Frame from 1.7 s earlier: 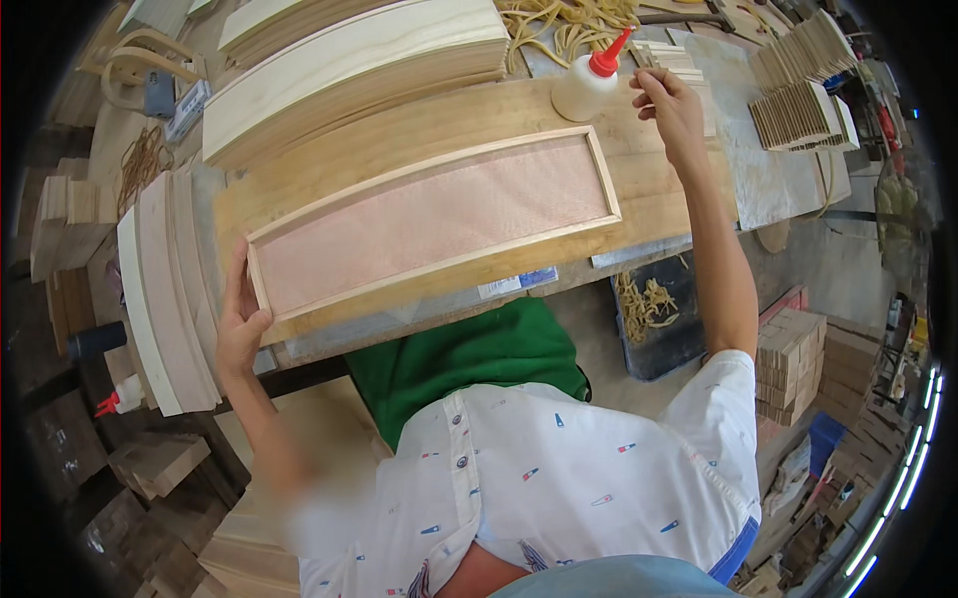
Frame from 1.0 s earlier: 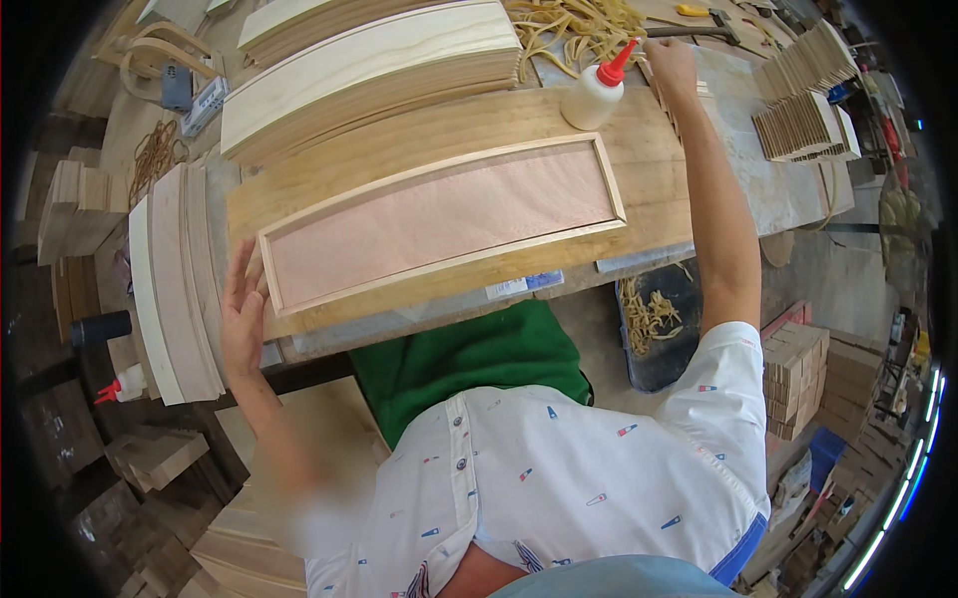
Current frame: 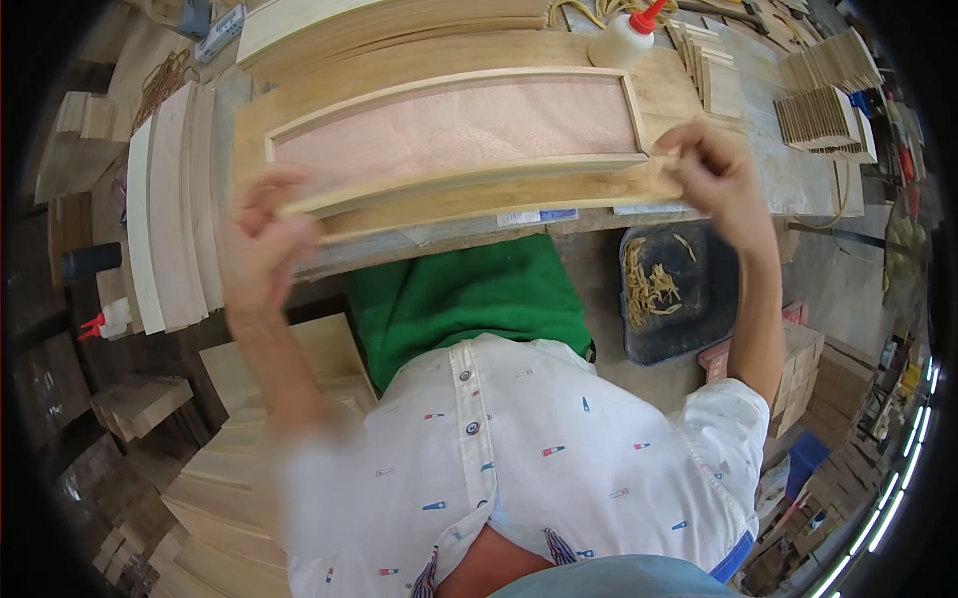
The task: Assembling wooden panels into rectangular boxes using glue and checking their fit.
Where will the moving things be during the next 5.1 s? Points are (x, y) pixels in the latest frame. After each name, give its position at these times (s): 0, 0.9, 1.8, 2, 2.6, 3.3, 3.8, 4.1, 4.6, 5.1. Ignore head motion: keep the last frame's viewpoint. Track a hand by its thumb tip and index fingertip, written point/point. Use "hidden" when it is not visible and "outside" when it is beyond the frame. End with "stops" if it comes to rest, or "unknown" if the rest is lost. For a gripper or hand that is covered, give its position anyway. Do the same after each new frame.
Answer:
long wooden box: (457, 130) (426, 138) (439, 132) (430, 136) (446, 178) (457, 148) (450, 150) (428, 152) (428, 152) (414, 136)
yellow rubber band: (479, 185) (434, 136) hidden hidden (446, 124) hidden hidden hidden hidden hidden
left hand: (303, 210)/(295, 162) (277, 178)/(267, 139) (260, 133)/(267, 144) (260, 146)/(267, 150) (251, 227)/(266, 201) (317, 215)/(269, 142) (266, 187)/(261, 157) (240, 188)/(245, 155) (281, 230)/(266, 200) (409, 235)/(414, 203)
right hand: (667, 163)/(658, 142) (635, 97)/(623, 67) (638, 72)/(617, 73) (627, 80)/(611, 66) (669, 137)/(624, 146) (620, 181)/(636, 80) (635, 186)/(634, 87) (656, 126)/(656, 67) (564, 187)/(548, 69) (562, 156)/(493, 59)

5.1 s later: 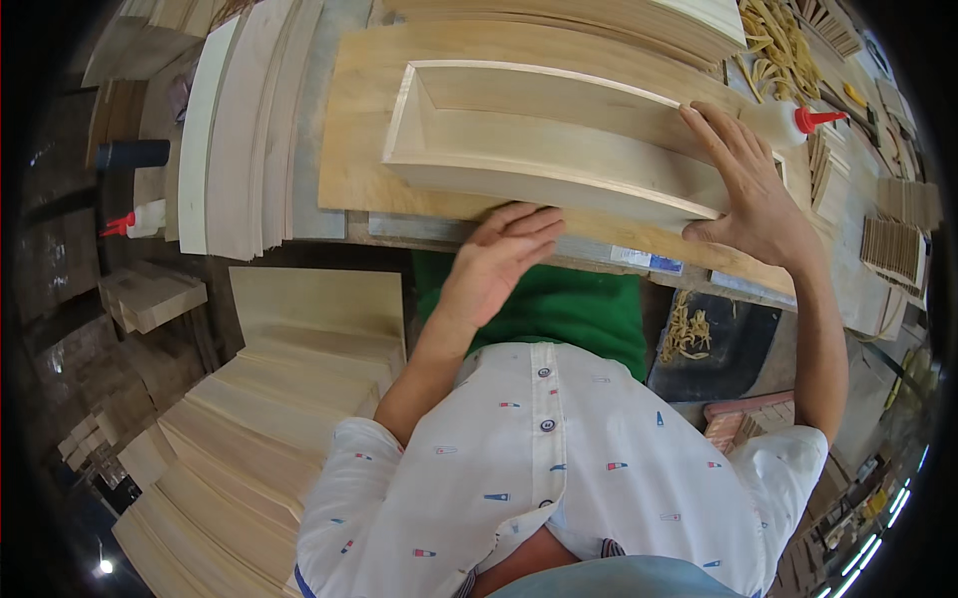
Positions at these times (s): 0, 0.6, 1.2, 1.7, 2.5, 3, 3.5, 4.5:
long wooden box: (576, 142) (564, 143) (571, 136) (580, 145) (613, 167) stops
left hand: (526, 237)/(537, 203) (580, 211)/(583, 178) (586, 232)/(607, 186) (642, 216)/(671, 180) (578, 289)/(601, 244) (542, 289)/(555, 249) (554, 288)/(568, 254) (518, 342)/(528, 315)
right hand: (702, 221)/(687, 104) (707, 231)/(686, 110) (699, 211)/(687, 92) (693, 227)/(688, 100) (835, 163)/(847, 142) (756, 92)/(755, 80) (741, 80)/(744, 75) (735, 1)/outside

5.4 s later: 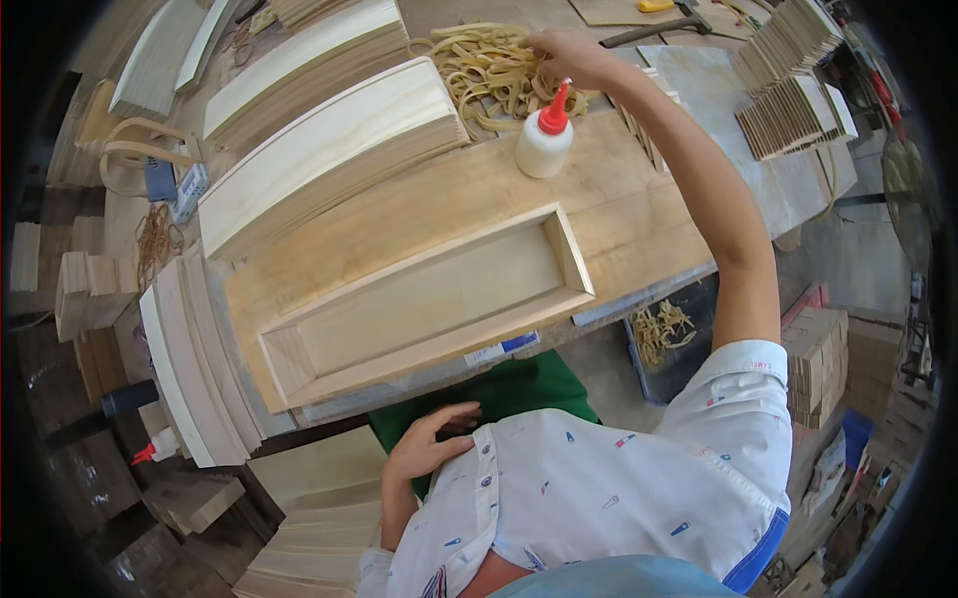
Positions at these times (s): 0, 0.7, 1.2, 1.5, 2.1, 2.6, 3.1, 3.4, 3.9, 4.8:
long wooden box: (427, 303) (427, 303) (427, 303) (427, 303) (427, 303) (427, 303) (415, 293) (411, 288) (414, 282) (400, 310)
yellow rubber band: hidden hidden (538, 35) (532, 21) (382, 150) (402, 349) (407, 305) (392, 277) hidden hidden
left hand: (470, 445)/(475, 406) (440, 451)/(443, 406) (465, 447)/(465, 404) (468, 438)/(469, 398) (333, 163)/(306, 93) (263, 406)/(249, 368) (276, 362)/(260, 321) (273, 350)/(267, 314) (258, 310)/(266, 311) (324, 386)/(271, 309)
right hand: (535, 64)/(519, 46) (493, 14)/(497, 9) outside outside (362, 103)/(358, 87) (621, 254)/(611, 226) (605, 207)/(587, 170) (599, 192)/(582, 171) (590, 173)/(578, 174) (573, 299)/(534, 193)

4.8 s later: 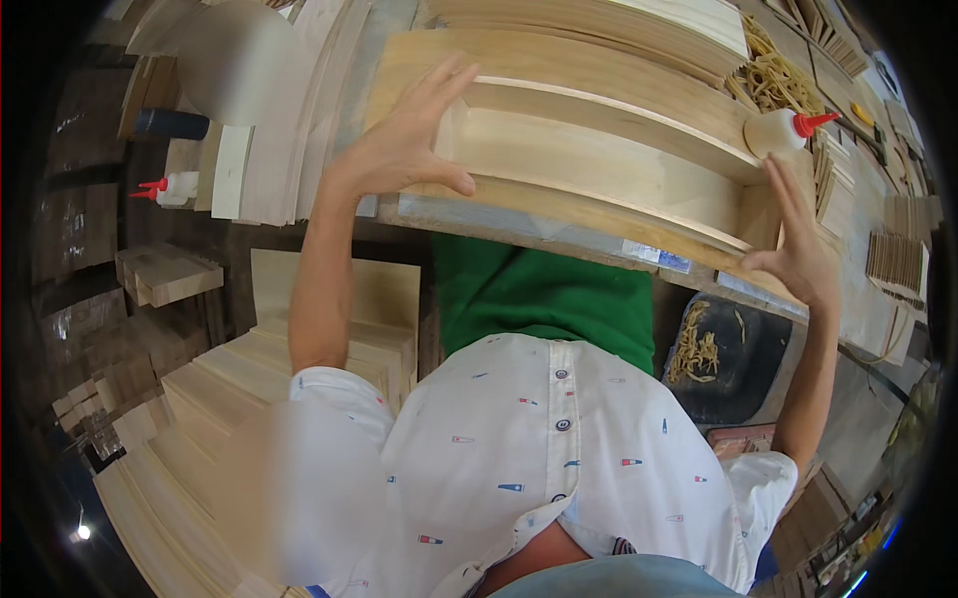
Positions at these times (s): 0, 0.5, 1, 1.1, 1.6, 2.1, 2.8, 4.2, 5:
long wooden box: (599, 161) (608, 157) (606, 155) (605, 156) (609, 166) (618, 169) (570, 146) (584, 161) (618, 129)
left hand: (466, 180)/(473, 69) (464, 176)/(489, 69) (457, 120)/(445, 78) (455, 118)/(450, 83) (436, 77)/(457, 80) (430, 71)/(455, 75) (433, 162)/(442, 131) (456, 190)/(432, 135) (489, 269)/(479, 244)
right hand: (741, 259)/(769, 160) (750, 258)/(762, 158) (760, 237)/(785, 161) (784, 203)/(788, 167) (782, 187)/(769, 173) (779, 169)/(766, 172) (471, 56)/(481, 58) (735, 222)/(748, 137) (744, 131)/(736, 123)

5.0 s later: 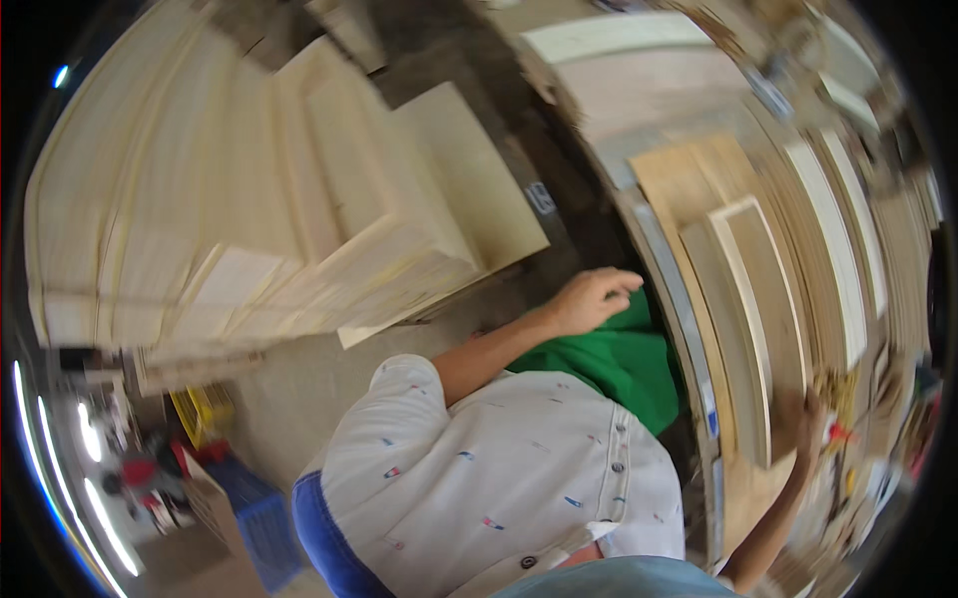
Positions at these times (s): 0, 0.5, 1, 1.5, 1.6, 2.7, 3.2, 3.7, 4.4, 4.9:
long wooden box: (748, 321) (475, 107) (336, 152) hidden hidden hidden hidden hidden hidden hidden
pale grooved wooden panel: (826, 247) (826, 247) (826, 247) (826, 247) (826, 247) (756, 305) (731, 328) (733, 324) (730, 306) (730, 306)
white glue bottle with red nozzle: (828, 429) (828, 429) (828, 429) (828, 429) (828, 429) (828, 429) (828, 429) (828, 429) (825, 417) (796, 345)
left hand: (623, 302)/(635, 282) (596, 300)/(606, 280) (599, 313)/(610, 295) (662, 227)/(667, 213) (705, 204)/(706, 184) (700, 222)/(699, 186) (664, 248)/(692, 198) (662, 248)/(703, 203) (704, 281)/(735, 246) (772, 360)/(777, 336)
right hand: (799, 398)/(798, 391) (492, 90)/(526, 89) (313, 137)/(348, 133) (675, 168)/(682, 157) (782, 245)/(791, 241) (757, 409)/(776, 411) (721, 430)/(758, 423) (723, 424)/(767, 413) (803, 410)/(816, 416) (771, 390)/(793, 369)

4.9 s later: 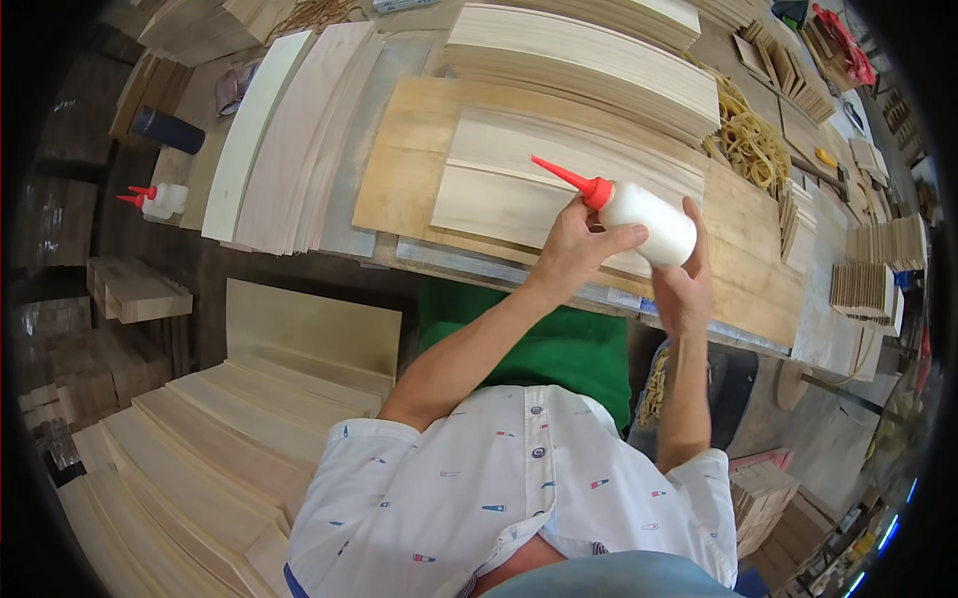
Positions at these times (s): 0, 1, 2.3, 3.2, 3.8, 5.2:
white glue bottle with red nozzle: (644, 221) (535, 76) (668, 113) (521, 65) (671, 113) (538, 130)
left hand: (642, 235)/(630, 196) (525, 250)/(538, 177) (515, 248)/(532, 177) (518, 250)/(537, 177) (513, 246)/(534, 175) (464, 230)/(458, 129)
right hand: (669, 263)/(677, 199) (549, 87)/(572, 68) (667, 129)/(684, 104) (517, 80)/(545, 54) (664, 125)/(680, 103) (549, 134)/(569, 104)

